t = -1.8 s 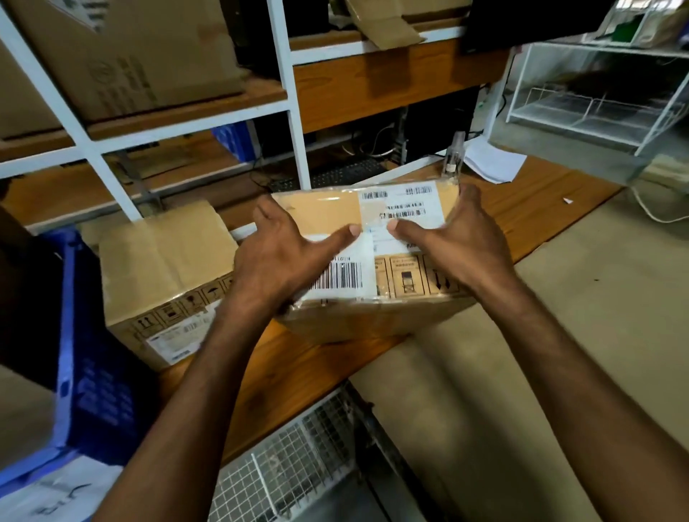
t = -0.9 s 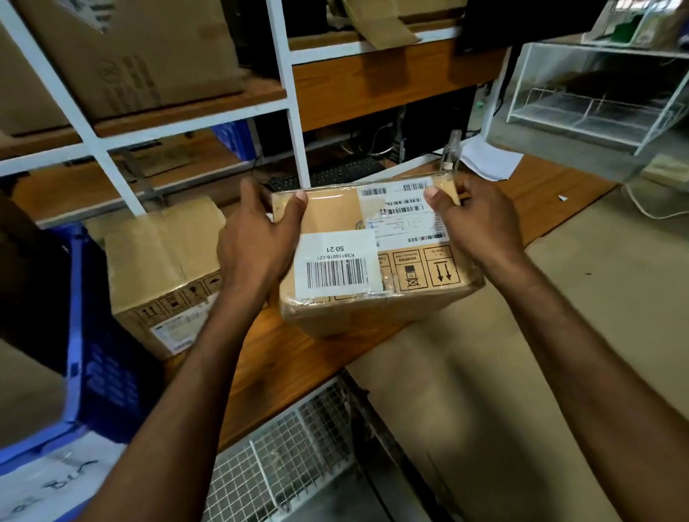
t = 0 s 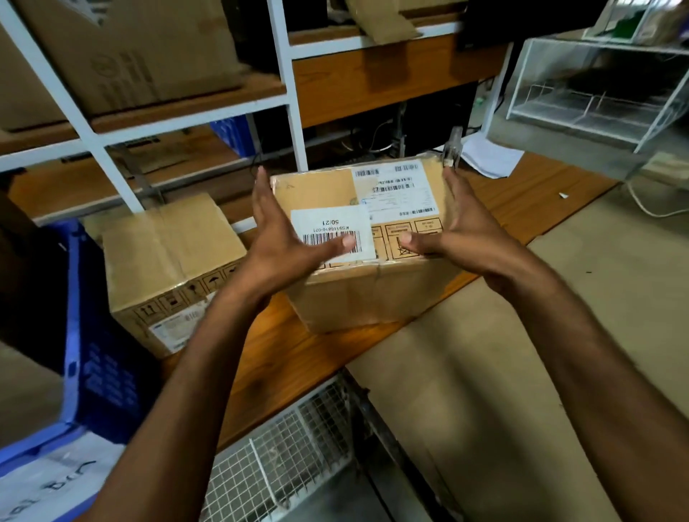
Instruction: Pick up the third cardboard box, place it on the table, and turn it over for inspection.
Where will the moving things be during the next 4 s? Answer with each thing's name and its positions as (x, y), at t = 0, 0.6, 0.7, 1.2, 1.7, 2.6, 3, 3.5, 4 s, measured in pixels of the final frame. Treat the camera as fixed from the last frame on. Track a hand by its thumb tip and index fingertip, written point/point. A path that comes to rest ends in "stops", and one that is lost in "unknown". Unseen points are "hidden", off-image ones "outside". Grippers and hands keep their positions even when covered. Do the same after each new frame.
PICO cardboard box with barcode labels: (364, 242) (364, 236) (362, 235) (369, 241) (366, 250) (361, 286) (343, 275) (345, 262) (341, 248)
left hand: (354, 244)/(274, 172) (279, 199)/(277, 196) (279, 196)/(277, 199) (298, 168)/(283, 187) (279, 188)/(278, 207) (318, 149)/(305, 154) (322, 184)/(272, 158) (306, 208)/(267, 182) (317, 225)/(270, 188)
right hand: (399, 241)/(438, 171) (439, 192)/(434, 186) (430, 184)/(428, 189) (419, 149)/(439, 177) (404, 228)/(430, 211) (400, 145)/(395, 155) (344, 199)/(385, 149) (373, 209)/(376, 191) (355, 231)/(379, 208)

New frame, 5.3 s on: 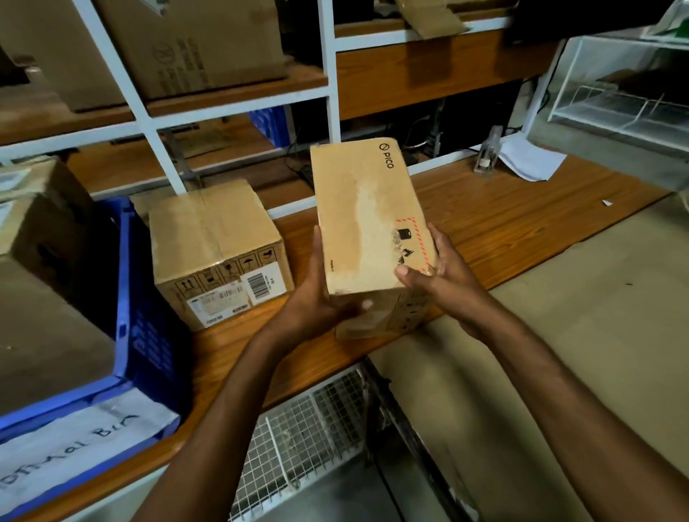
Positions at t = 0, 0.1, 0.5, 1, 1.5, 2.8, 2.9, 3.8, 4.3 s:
PICO cardboard box with barcode labels: (374, 235) (371, 239) (369, 239) (374, 230) (373, 257) (428, 263) (422, 263) (426, 255) (428, 252)
left hand: (364, 302)/(325, 234) (354, 317)/(328, 258) (348, 262)/(341, 265) (345, 215)/(326, 200) (327, 245)/(323, 218) (377, 151)/(370, 134) (374, 150)/(371, 141) (418, 189)/(369, 143) (373, 171)/(364, 149)
right hand: (397, 267)/(423, 221) (402, 259)/(418, 219) (416, 242)/(418, 225) (420, 220)/(416, 242) (467, 139)/(453, 128) (485, 146)/(487, 139) (481, 144)/(476, 137) (431, 185)/(484, 135) (469, 179)/(464, 170)

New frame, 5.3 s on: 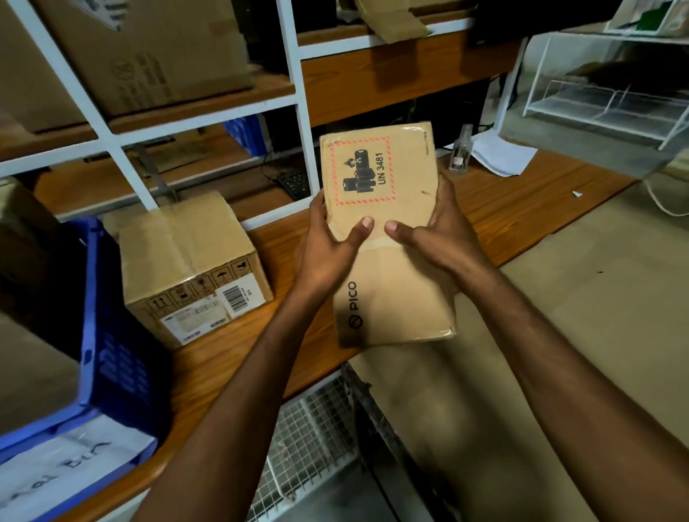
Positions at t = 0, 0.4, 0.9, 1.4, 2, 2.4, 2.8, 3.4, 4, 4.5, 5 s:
PICO cardboard box with barcode labels: (388, 235) (387, 227) (386, 221) (383, 216) (384, 220) (377, 226) (384, 223) (227, 184) (139, 175) (182, 132) (146, 197)
left hand: (368, 224)/(328, 188) (367, 239)/(335, 201) (366, 254)/(335, 211) (385, 299)/(335, 227) (346, 216)/(336, 237) (326, 219)/(338, 249) (350, 270)/(343, 284) (162, 183)/(126, 183) (81, 148)/(50, 152) (127, 157)/(82, 128) (84, 189)/(73, 186)
right hand: (388, 230)/(431, 172) (385, 243)/(423, 203) (395, 250)/(423, 205) (404, 301)/(427, 217) (428, 204)/(430, 235) (427, 211)/(441, 230) (448, 211)/(456, 197) (325, 132)/(290, 162) (231, 153)/(209, 174) (265, 121)/(235, 145) (213, 142)/(184, 175)

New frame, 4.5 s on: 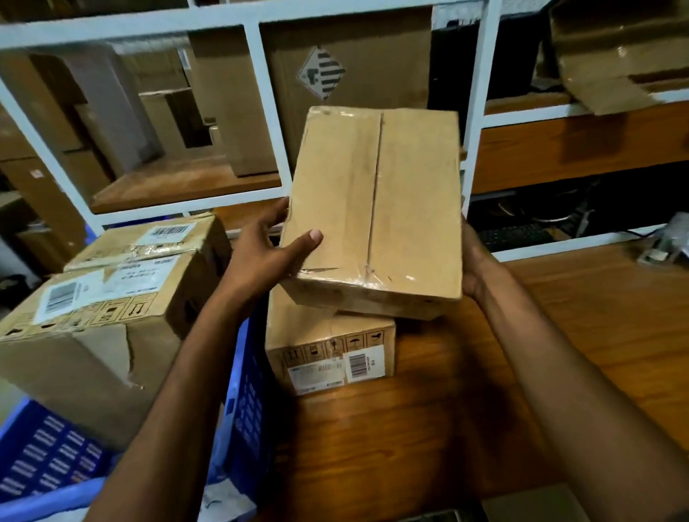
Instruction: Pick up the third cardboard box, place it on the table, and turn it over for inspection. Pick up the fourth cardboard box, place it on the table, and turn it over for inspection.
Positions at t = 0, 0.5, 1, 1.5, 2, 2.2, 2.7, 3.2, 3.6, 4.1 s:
PICO cardboard box with barcode labels: (374, 210) (321, 262) (325, 259) (319, 262) (315, 263) (314, 267) (302, 272) stops
left hand: (319, 229)/(287, 193) (272, 246)/(261, 237) (274, 238)/(265, 236) (268, 240)/(260, 238) (263, 241)/(254, 240) (245, 245)/(237, 237) outside outside outside outside
right hand: (448, 198)/(410, 218) (388, 213)/(352, 240) (397, 211)/(356, 232) (380, 252)/(356, 285) (378, 253)/(352, 281) (394, 254)/(370, 271) outside outside outside outside

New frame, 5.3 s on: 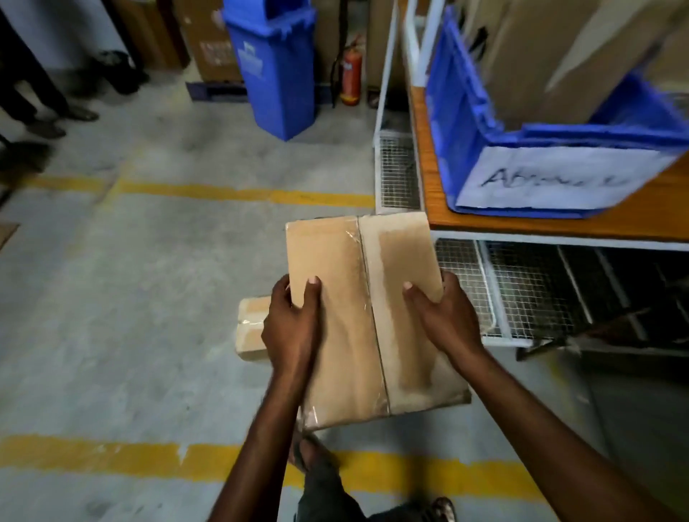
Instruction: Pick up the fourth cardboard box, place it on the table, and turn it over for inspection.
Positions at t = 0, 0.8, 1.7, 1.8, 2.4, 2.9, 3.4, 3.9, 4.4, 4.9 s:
taped cardboard box with pale patches: (371, 317) outside outside outside outside outside outside outside outside outside
left hand: (310, 278)/(296, 274) outside outside outside outside outside outside outside outside outside
right hand: (406, 280)/(429, 275) outside outside outside outside outside outside outside outside outside

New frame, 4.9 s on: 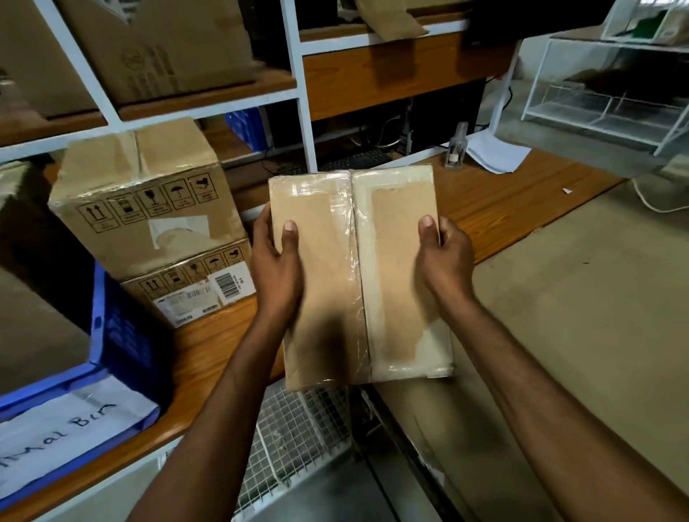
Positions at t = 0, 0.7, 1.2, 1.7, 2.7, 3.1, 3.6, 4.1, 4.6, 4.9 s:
left hand: (294, 224)/(274, 203) (349, 251)/(275, 205) (325, 252)/(272, 215) (300, 248)/(282, 226) (332, 279)/(292, 260) (292, 269)/(290, 253) (348, 290)/(299, 256) (329, 299)/(301, 263) (293, 294)/(286, 274) (337, 294)/(296, 269)
right hand: (425, 220)/(418, 227) (374, 246)/(425, 224) (386, 256)/(421, 226) (407, 245)/(412, 246) (387, 280)/(422, 255) (425, 262)/(425, 262) (380, 286)/(419, 259) (395, 304)/(414, 256) (421, 292)/(422, 268) (405, 286)/(429, 260)

